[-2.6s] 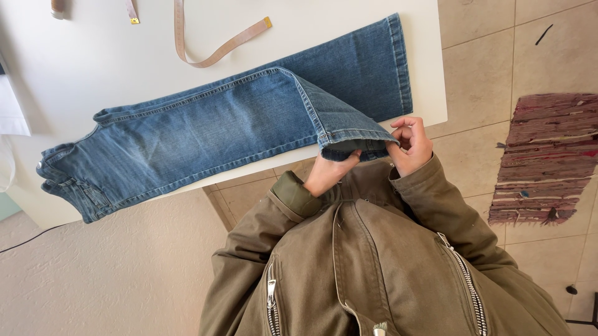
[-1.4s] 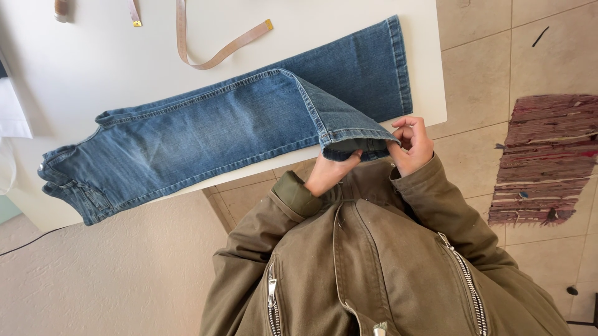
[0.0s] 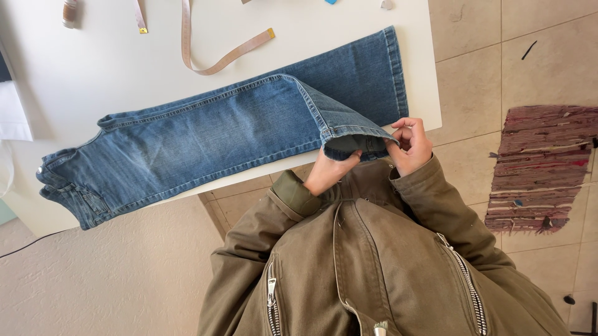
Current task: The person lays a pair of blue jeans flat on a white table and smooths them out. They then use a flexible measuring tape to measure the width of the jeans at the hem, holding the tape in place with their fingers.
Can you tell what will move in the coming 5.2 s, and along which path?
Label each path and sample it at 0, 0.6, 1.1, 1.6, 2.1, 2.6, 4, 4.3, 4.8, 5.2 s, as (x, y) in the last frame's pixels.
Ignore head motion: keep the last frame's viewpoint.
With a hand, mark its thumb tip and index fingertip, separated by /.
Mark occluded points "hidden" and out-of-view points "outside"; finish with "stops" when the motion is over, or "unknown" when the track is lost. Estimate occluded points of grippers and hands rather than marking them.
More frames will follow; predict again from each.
blue jeans: (221, 131) (218, 133) (212, 128) (211, 120) (193, 128) (205, 123) stops
left hand: (360, 153)/(360, 144) (379, 168)/(387, 138) (344, 111)/(343, 82) (368, 83)/(368, 37) (272, 95)/(253, 69) (197, 151)/(181, 142) (198, 149)/(184, 137) stops
right hand: (387, 140)/(397, 126) (411, 124)/(422, 115) (400, 109)/(414, 95) (401, 109)/(413, 91) (417, 77)/(424, 65) (415, 71)/(418, 61) (420, 68)/(421, 67) (421, 69)/(422, 65) (418, 63)/(419, 63) (419, 64)/(423, 64)

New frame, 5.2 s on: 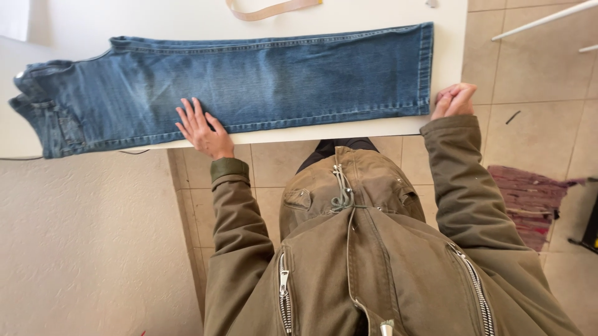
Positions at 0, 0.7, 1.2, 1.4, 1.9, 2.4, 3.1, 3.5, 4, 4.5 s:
left hand: (205, 113)/(194, 97) (204, 112)/(195, 97) (206, 110)/(194, 94) (205, 109)/(193, 92) (205, 106)/(193, 88) (211, 111)/(198, 95) (202, 110)/(191, 93) (201, 108)/(190, 91) (215, 102)/(202, 85) (382, 100)/(391, 63)
right hand: (450, 92)/(454, 93) (453, 99)/(456, 100) (452, 93)/(455, 94) (452, 91)/(454, 88) (455, 84)/(454, 83) (466, 108)/(466, 107) (446, 90)/(448, 89) (441, 81)/(444, 84) (451, 76)/(454, 74) (426, 64)/(440, 63)

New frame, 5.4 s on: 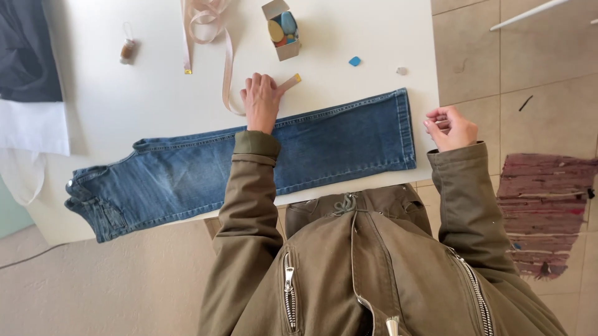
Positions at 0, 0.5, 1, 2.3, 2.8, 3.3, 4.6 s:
blue jeans: (238, 165) (238, 165) (238, 165) (304, 168) (306, 170) (296, 166) (266, 172)
pale pink measuring tape: (225, 37) (256, 34) (297, 43) stops
left hand: (281, 91)/(274, 87) (386, 131)/(383, 127) (380, 112)/(383, 98) (179, 163)/(186, 151) (191, 168)/(185, 161) (171, 154)/(164, 149) (399, 129)/(409, 101)

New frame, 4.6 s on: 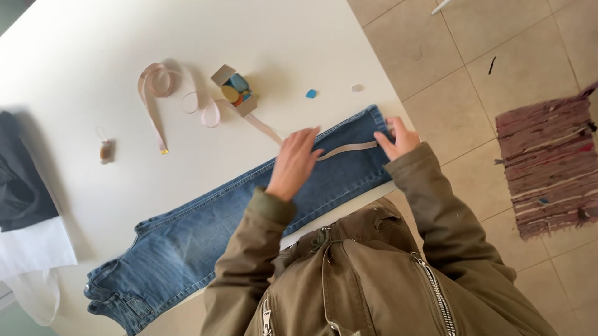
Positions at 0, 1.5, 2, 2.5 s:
blue jeans: (240, 213) (265, 197) (251, 198) (256, 204)
left hand: (318, 151)/(315, 127) (361, 111)/(350, 107) (357, 112)/(349, 105) (239, 168)/(224, 156)
right hand: (379, 133)/(387, 122) (389, 158)/(395, 161) (363, 115)/(361, 108) (392, 119)/(394, 105)

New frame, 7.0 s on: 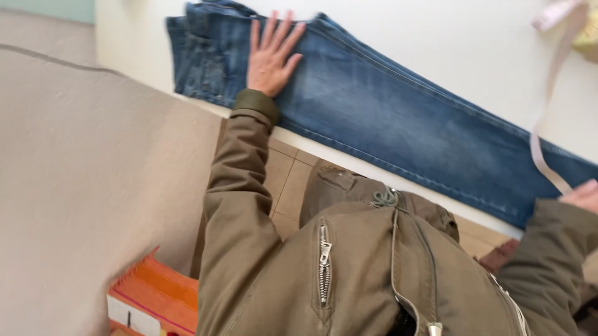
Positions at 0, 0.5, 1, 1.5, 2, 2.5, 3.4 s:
blue jeans: (383, 117) (367, 109) (374, 108) (403, 117) stops
left hand: (301, 53)/(302, 23) (427, 174)/(462, 157) (459, 205)/(502, 193) (460, 202)/(498, 199) (457, 198)/(466, 196) (455, 199)/(460, 198) (471, 194)/(476, 191)

